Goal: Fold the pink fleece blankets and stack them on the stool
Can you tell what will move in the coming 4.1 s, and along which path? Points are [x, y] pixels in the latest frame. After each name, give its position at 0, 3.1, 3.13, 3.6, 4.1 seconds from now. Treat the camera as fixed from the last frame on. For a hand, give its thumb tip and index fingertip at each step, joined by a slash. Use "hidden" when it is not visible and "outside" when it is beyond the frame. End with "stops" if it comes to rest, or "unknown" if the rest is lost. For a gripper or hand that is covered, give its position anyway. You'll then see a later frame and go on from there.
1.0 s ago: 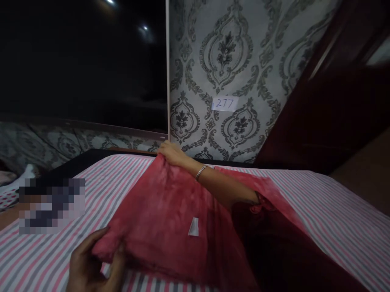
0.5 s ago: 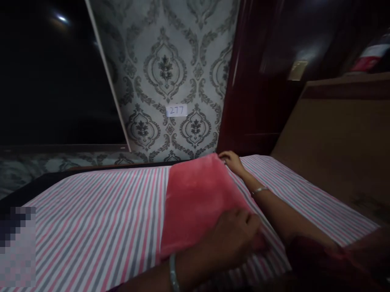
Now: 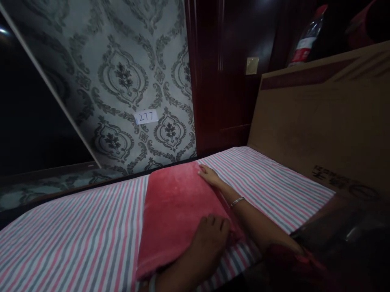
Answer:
pink fleece blanket: [178, 213] [144, 213] [145, 222] [148, 223] [153, 222]
left hand: [225, 237]/[227, 230] [92, 235]/[98, 223] [92, 235]/[98, 223] [91, 265]/[93, 257] [99, 266]/[94, 277]
right hand: [199, 172]/[197, 166] [194, 209]/[195, 196] [195, 214]/[195, 203] [204, 223]/[204, 216] [205, 222]/[207, 209]

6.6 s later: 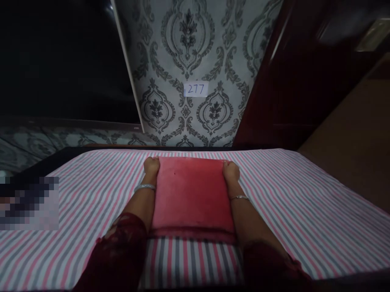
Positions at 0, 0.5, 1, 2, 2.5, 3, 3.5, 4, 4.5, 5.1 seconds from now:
left hand: [159, 155]/[156, 159] [152, 189]/[146, 180] [141, 198]/[139, 192] [144, 228]/[145, 205] [132, 223]/[142, 210] [142, 197]/[143, 177] [182, 160]/[177, 155] [170, 160]/[167, 158] [164, 159]/[163, 159] [190, 181]/[185, 168]
right hand: [225, 161]/[226, 164] [234, 189]/[234, 179] [244, 206]/[246, 192] [248, 239]/[246, 214] [255, 237]/[244, 222] [250, 206]/[244, 185] [204, 162]/[206, 159] [208, 164]/[207, 162] [209, 163]/[208, 161] [198, 178]/[198, 167]

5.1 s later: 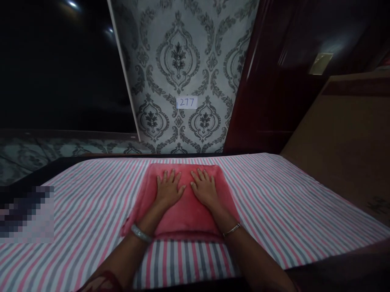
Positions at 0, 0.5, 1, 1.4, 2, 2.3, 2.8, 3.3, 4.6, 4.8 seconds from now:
left hand: [184, 186]/[180, 173] [183, 186]/[179, 173] [183, 185]/[178, 172] [199, 187]/[199, 175] [149, 178]/[142, 169] [186, 171]/[184, 163] [178, 175]/[176, 166] [173, 188]/[171, 173] [172, 195]/[172, 181] [172, 197]/[172, 183]
right hand: [192, 182]/[191, 172] [192, 183]/[192, 172] [203, 180]/[204, 172] [204, 180]/[203, 171] [204, 181]/[203, 171] [194, 169]/[195, 162] [195, 175]/[197, 167] [197, 176]/[197, 168] [177, 202]/[176, 187] [193, 200]/[195, 184]

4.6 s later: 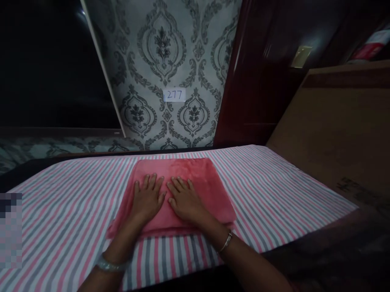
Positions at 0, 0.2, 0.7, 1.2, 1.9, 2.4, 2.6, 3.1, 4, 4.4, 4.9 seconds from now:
left hand: [161, 192]/[161, 178] [162, 194]/[161, 180] [162, 193]/[162, 180] [161, 193]/[162, 181] [163, 192]/[162, 179] [164, 191]/[163, 178] [166, 195]/[165, 182] [147, 227]/[145, 203] [175, 181]/[175, 167] [182, 178]/[179, 167] [146, 163]/[140, 159]
right hand: [167, 199]/[166, 184] [184, 195]/[185, 180] [203, 179]/[202, 170] [188, 167]/[189, 161] [168, 201]/[169, 184] [221, 204]/[220, 190] [222, 202]/[221, 189] [195, 218]/[191, 200] [193, 169]/[188, 160] [185, 173]/[184, 165] [185, 172]/[183, 164]

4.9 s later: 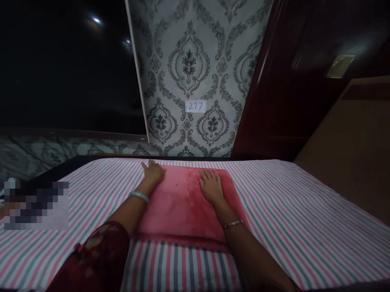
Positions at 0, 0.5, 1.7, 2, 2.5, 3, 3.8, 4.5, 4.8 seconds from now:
pink fleece blanket: [188, 205] [188, 205] [188, 205] [188, 205] [188, 205] [188, 205] [188, 205] [190, 193] [195, 179]
left hand: [165, 167]/[161, 163] [180, 172]/[177, 168] [179, 171]/[177, 166] [179, 170]/[178, 167] [188, 175]/[186, 164] [200, 220]/[200, 201] [189, 249]/[197, 217] [221, 185]/[220, 181] unknown
right hand: [201, 180]/[200, 172] [198, 175]/[197, 169] [195, 190]/[196, 178] [195, 203]/[199, 189] [231, 203]/[231, 189] [210, 216]/[207, 199] [238, 245]/[234, 218] [239, 232]/[245, 210] [208, 225]/[229, 195]

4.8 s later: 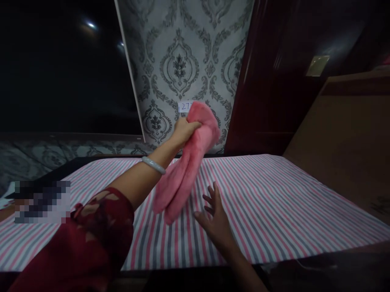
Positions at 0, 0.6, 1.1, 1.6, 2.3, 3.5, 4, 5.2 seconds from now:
pink fleece blanket: [184, 173] [193, 146] [197, 152] [181, 196] [182, 197] [179, 201] stops
right hand: [196, 210]/[215, 184] [207, 190]/[219, 165] [242, 139]/[230, 124] [229, 222]/[215, 214] [224, 206]/[227, 194] [195, 179]/[195, 171] [204, 175]/[204, 169] [203, 172]/[202, 167]

